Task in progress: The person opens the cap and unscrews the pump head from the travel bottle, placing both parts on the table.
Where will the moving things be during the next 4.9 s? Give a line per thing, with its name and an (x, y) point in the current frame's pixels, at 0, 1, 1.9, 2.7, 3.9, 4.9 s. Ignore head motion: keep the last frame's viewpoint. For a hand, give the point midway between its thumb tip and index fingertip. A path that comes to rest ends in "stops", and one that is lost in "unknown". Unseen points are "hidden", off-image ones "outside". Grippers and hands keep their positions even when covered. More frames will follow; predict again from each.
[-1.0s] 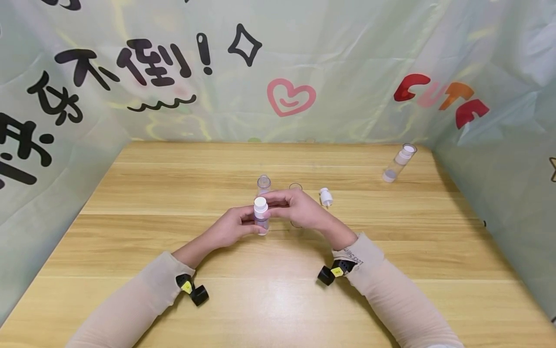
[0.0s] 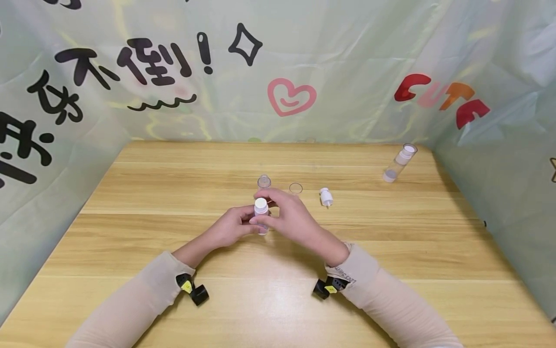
white pump head: (261, 206) (261, 205) (264, 201) (273, 196) (297, 199) (314, 203)
right hand: (257, 211) (259, 211) (265, 205) (273, 198) (298, 200) (316, 205)

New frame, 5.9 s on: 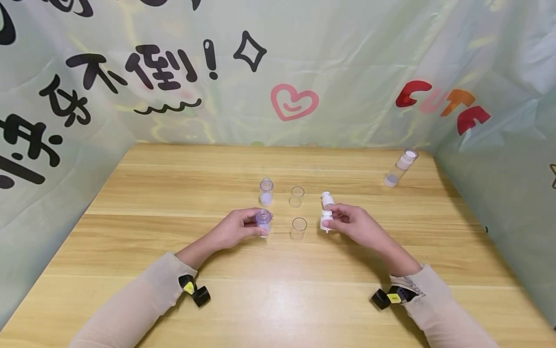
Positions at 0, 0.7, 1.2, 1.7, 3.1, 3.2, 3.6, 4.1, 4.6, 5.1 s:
white pump head: (327, 220) (333, 225) (336, 224) (337, 226) (336, 230) (336, 229) (333, 230) (338, 229) stops
right hand: (329, 218) (335, 225) (337, 223) (337, 224) (339, 227) (339, 228) (339, 227) (342, 225) stops

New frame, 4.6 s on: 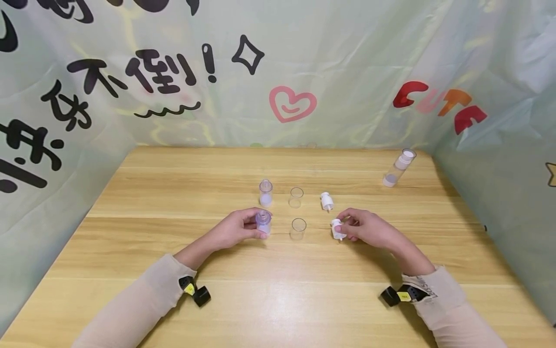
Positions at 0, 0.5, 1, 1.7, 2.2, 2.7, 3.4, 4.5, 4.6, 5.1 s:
capped clear travel pump bottle: (400, 168) (400, 168) (400, 168) (400, 168) (400, 168) (400, 168) (399, 169) (397, 175) (398, 176) (396, 181)
left hand: (273, 228) (271, 226) (270, 225) (270, 224) (264, 211) (264, 200) (279, 187) (323, 187) (329, 189) (356, 194)
right hand: (342, 226) (343, 224) (356, 210) (390, 181) (406, 171) (416, 166) (406, 158) (404, 167) (403, 168) (401, 174)

